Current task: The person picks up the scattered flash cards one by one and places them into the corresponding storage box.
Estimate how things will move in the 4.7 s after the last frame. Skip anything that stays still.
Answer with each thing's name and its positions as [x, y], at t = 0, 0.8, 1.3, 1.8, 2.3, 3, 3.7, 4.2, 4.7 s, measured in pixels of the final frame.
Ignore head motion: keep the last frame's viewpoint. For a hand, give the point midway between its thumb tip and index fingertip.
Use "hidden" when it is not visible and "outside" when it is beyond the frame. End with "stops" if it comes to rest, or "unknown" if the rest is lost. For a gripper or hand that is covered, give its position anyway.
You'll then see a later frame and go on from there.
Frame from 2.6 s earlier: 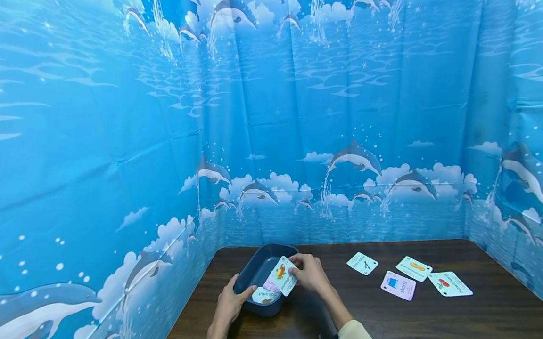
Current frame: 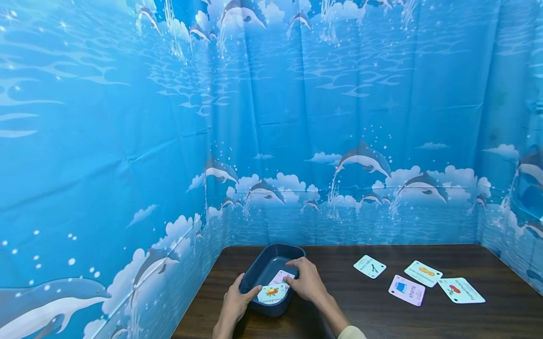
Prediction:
right hand: [278, 273] [310, 271] [327, 270] [340, 268] [349, 267] [361, 267] [362, 265] [364, 267] [365, 268]

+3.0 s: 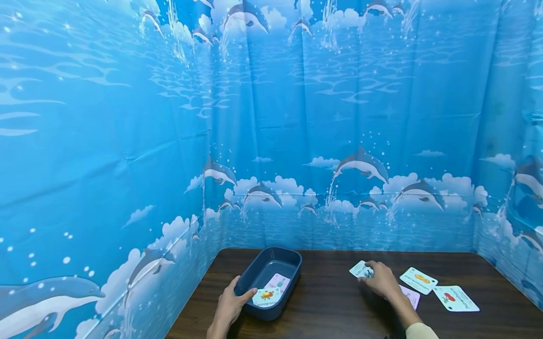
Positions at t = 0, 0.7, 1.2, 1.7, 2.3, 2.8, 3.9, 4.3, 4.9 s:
pale green flash card with dark picture: [362, 270] [361, 272] [359, 271] [359, 271] [360, 270] [360, 270] [357, 270] [350, 266] [332, 259]
right hand: [356, 272] [357, 270] [360, 272] [361, 273] [361, 274] [361, 277] [357, 261] [348, 258] [328, 251]

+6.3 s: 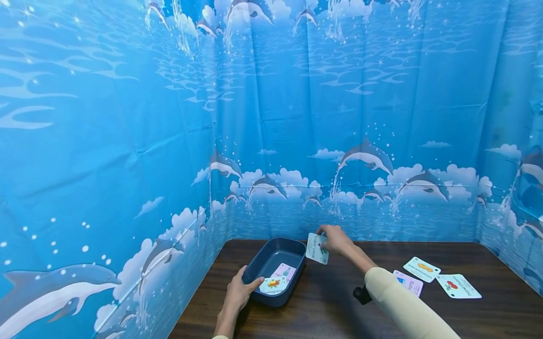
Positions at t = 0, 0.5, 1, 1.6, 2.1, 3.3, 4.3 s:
pale green flash card with dark picture: [317, 249] [310, 249] [299, 251] [292, 254] [286, 257] [278, 268] [276, 276]
right hand: [312, 241] [305, 242] [295, 243] [288, 246] [281, 249] [272, 260] [270, 268]

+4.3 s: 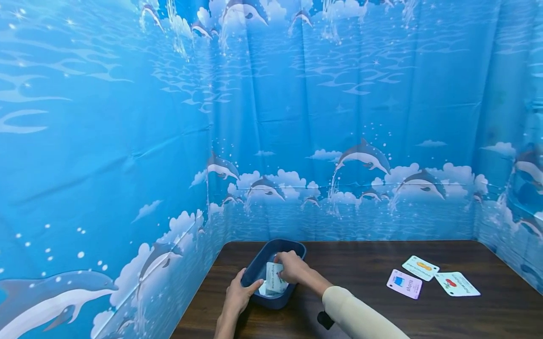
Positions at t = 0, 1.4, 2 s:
right hand: [269, 269] [300, 262] [337, 263]

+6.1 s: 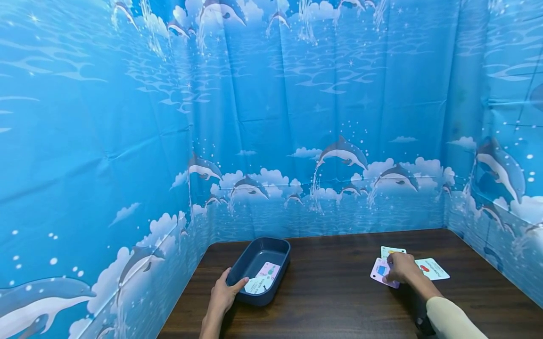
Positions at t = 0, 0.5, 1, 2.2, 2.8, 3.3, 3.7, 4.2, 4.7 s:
purple flash card with blue shorts picture: hidden [384, 272] [382, 271] [362, 264] [348, 259] [335, 261] [331, 260] [324, 260] [316, 259]

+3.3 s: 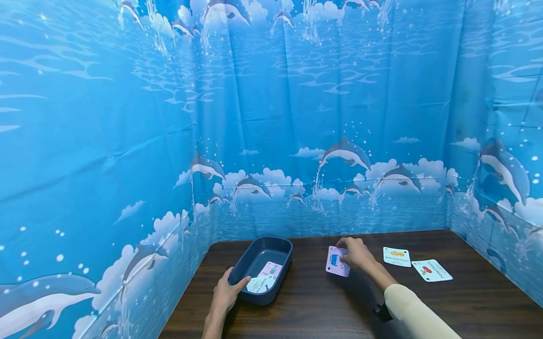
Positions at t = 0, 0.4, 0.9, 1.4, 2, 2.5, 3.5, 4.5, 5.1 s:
purple flash card with blue shorts picture: [338, 261] [334, 260] [327, 260] [319, 259] [307, 257] [297, 257] [273, 262] [262, 269] [260, 271]
right hand: [333, 252] [328, 251] [321, 250] [312, 248] [301, 247] [291, 247] [267, 253] [255, 259] [253, 261]

